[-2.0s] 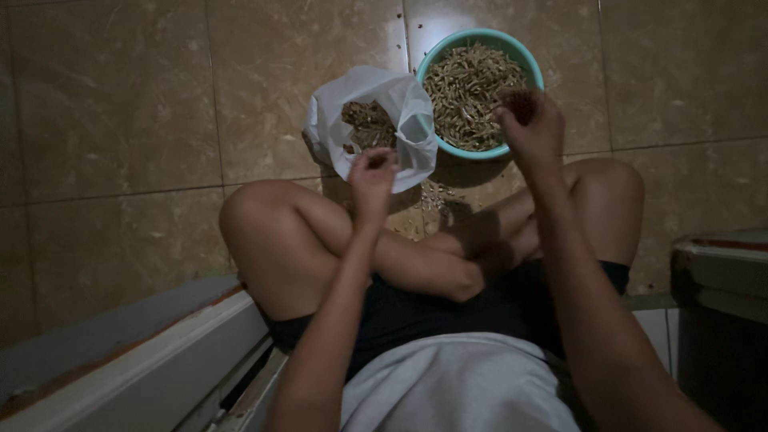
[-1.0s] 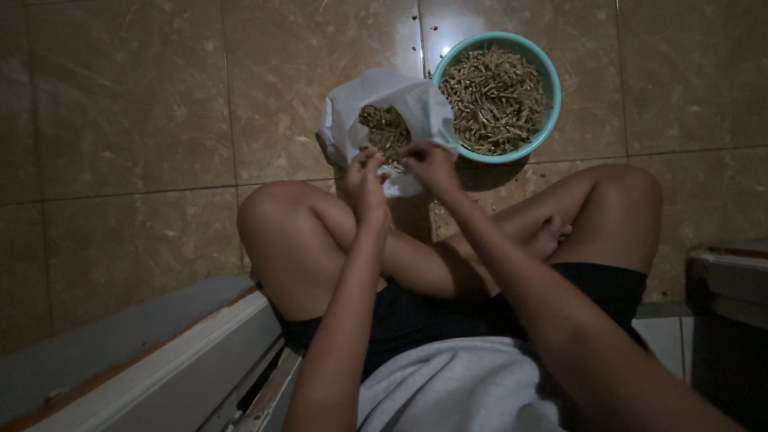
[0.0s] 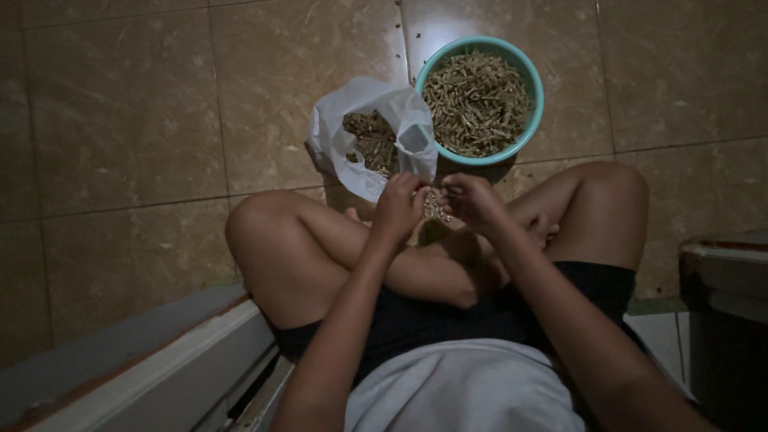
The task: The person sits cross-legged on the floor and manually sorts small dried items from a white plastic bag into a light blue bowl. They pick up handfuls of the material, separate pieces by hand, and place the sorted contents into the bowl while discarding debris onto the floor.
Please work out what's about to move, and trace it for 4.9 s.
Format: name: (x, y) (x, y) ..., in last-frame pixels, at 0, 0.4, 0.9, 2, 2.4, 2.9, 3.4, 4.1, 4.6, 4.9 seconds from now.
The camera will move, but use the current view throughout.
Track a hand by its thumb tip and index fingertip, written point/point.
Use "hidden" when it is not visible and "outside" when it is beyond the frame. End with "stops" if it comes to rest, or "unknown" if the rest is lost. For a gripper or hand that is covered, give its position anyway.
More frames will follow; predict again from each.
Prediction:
small dried fish: (436, 191) (433, 188) (484, 112) hidden hidden hidden hidden hidden hidden hidden
small dried fish: hidden hidden hidden hidden (384, 163) (394, 159) (397, 161) (433, 186) stops
left hand: (426, 189)/(425, 183) (431, 191)/(424, 174) (371, 160)/(368, 152) (351, 166)/(352, 160) (380, 168)/(373, 155) (381, 162)/(384, 159) (390, 170)/(390, 165) (432, 192)/(429, 187) (429, 193)/(430, 190) (430, 195)/(427, 180)
right hand: (449, 178)/(443, 185) (444, 190)/(440, 188) (485, 116)/(486, 111) (363, 159)/(363, 149) (392, 171)/(386, 166) (399, 161)/(398, 158) (401, 158)/(405, 161) (442, 180)/(441, 182) (441, 187)/(440, 187) (441, 191)/(442, 186)

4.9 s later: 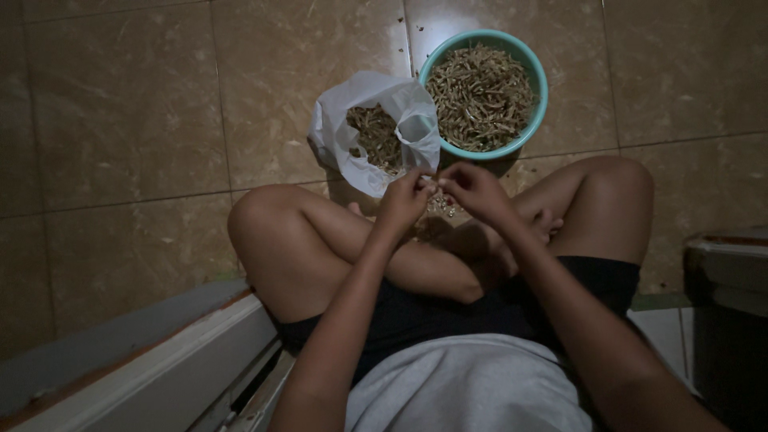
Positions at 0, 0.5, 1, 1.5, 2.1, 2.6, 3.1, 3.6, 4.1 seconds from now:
small dried fish: (434, 181) (433, 177) (477, 95) hidden hidden hidden hidden hidden hidden
small dried fish: hidden hidden hidden hidden (394, 152) (405, 163) (426, 173) (445, 183) hidden
left hand: (432, 188)/(429, 173) (431, 183)/(425, 161) (340, 157)/(351, 154) (347, 160)/(356, 159) (368, 159)/(372, 156) (399, 159)/(401, 157) (419, 175)/(418, 171) (421, 180)/(415, 176) (372, 151)/(372, 140)
right hand: (444, 184)/(445, 180) (436, 177)/(437, 173) (485, 96)/(490, 93) (391, 163)/(394, 158) (401, 145)/(400, 143) (414, 163)/(409, 165) (430, 160)/(434, 171) (447, 181)/(451, 179) (478, 111)/(485, 107)

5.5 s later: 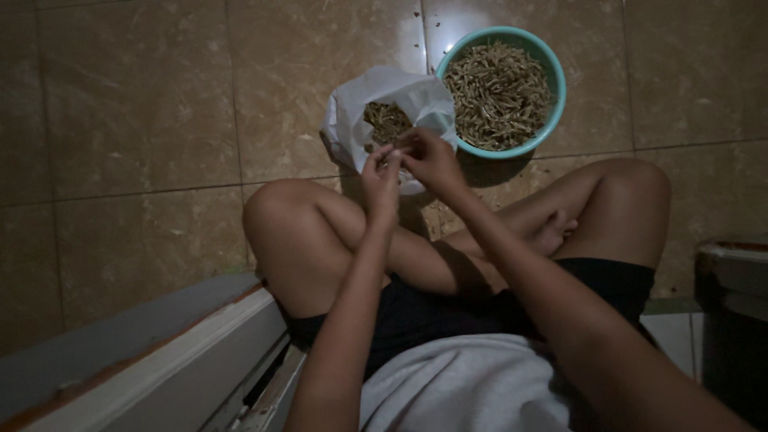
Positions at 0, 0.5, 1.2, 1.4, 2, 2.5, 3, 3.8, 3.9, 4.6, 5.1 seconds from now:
small dried fish: (398, 151) (429, 165) (463, 179) (469, 172) hidden hidden hidden hidden hidden hidden hidden
left hand: (394, 153)/(391, 148) (417, 160)/(419, 160) (447, 197)/(460, 182) (445, 173)/(445, 168) (445, 167)/(443, 160) (427, 165)/(428, 168) (415, 173)/(419, 177) (377, 159)/(387, 160) (371, 159)/(382, 158) (369, 154)/(377, 151) (372, 154)/(376, 153)
right hand: (400, 156)/(402, 142) (442, 168)/(442, 149) (471, 164)/(473, 157) (472, 172)/(480, 160) (479, 155)/(476, 150) (457, 221)/(463, 224) (417, 198)/(409, 199) (418, 180)/(415, 178) (419, 173)/(417, 166) (401, 151)/(404, 144) (403, 154)/(406, 150)

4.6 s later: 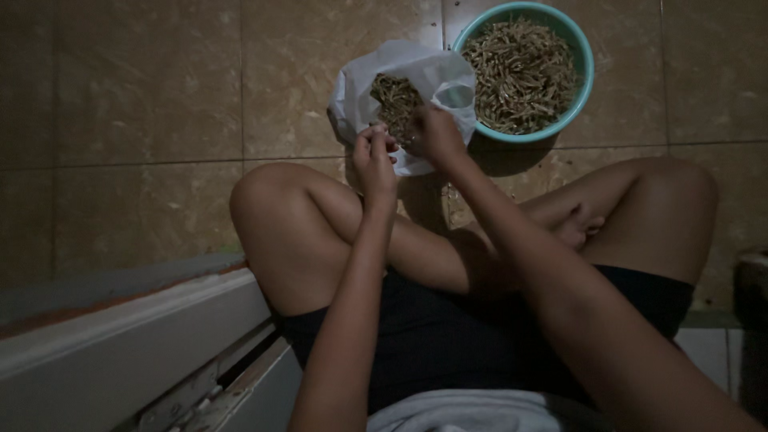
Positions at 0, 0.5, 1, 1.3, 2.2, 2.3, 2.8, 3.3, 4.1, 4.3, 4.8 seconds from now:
small dried fish: hidden hidden (445, 140) (482, 141) (484, 145) (479, 145) hidden hidden hidden hidden hidden
left hand: (376, 131)/(385, 129) (380, 132)/(385, 132) (432, 134)/(423, 124) (469, 142)/(465, 126) (475, 140)/(472, 130) (475, 140)/(470, 128) (408, 134)/(408, 131) (423, 150)/(424, 145) (448, 130)/(449, 125) (454, 133)/(456, 128) (458, 133)/(456, 127)
right hand: (412, 131)/(415, 123) (414, 134)/(417, 131) (455, 142)/(456, 142) (503, 141)/(506, 122) (494, 148)/(495, 137) (485, 150)/(481, 143) (549, 81)/(561, 59) (498, 120)/(501, 108) (474, 138)/(474, 130) (474, 139)/(474, 133) (481, 134)/(475, 136)

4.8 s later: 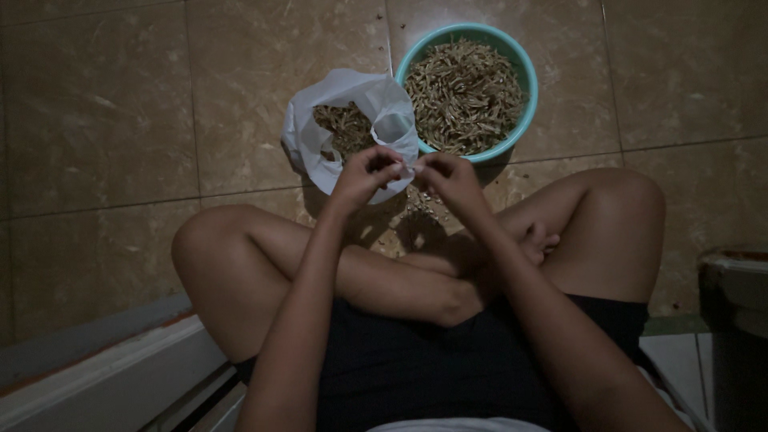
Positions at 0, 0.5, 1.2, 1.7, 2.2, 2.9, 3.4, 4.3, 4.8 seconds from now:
left hand: (399, 169)/(398, 161) (401, 170)/(404, 164) (408, 180)/(405, 175) (372, 147)/(368, 149) (362, 178)/(363, 176) (361, 181)/(363, 178) (360, 182)/(362, 179) (400, 184)/(404, 179) (408, 182)/(410, 179)
right hand: (419, 170)/(415, 171) (418, 174)/(415, 175) (423, 187)/(422, 178) (468, 131)/(472, 110) (424, 165)/(428, 151) (360, 332)/(368, 302) (361, 301)/(374, 277) (426, 178)/(425, 178) (422, 182)/(420, 182)

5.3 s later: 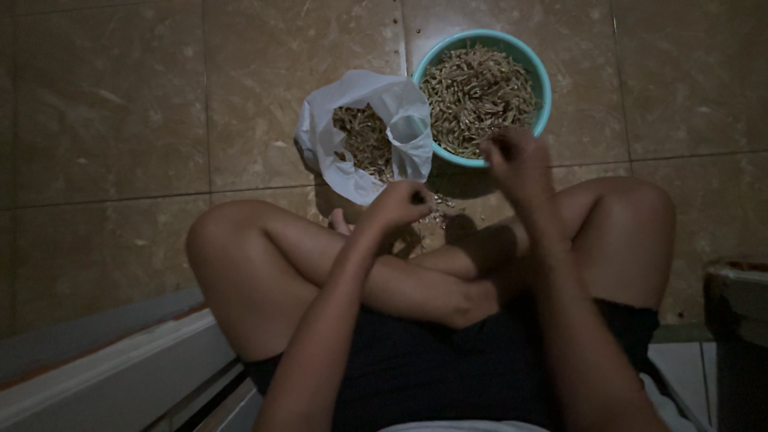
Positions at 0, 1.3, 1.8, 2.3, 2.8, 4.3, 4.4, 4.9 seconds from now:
small dried fish: hidden hidden (421, 162) (426, 158) (448, 155) hidden hidden hidden
small dried fish: hidden hidden hidden hidden hidden hidden (366, 150) (412, 159)
left hand: (430, 208)/(430, 202) (389, 181)/(387, 176) (413, 160)/(411, 155) (414, 162)/(421, 156) (424, 169)/(424, 165) (365, 157)/(364, 158) (372, 143)/(368, 144) (401, 152)/(401, 149)
right hand: (487, 140)/(489, 137) (436, 169)/(433, 162) (426, 167)/(426, 160) (430, 163)/(427, 163) (445, 162)/(451, 163) (444, 155)/(440, 140) (444, 156)/(439, 142) (420, 167)/(422, 165)

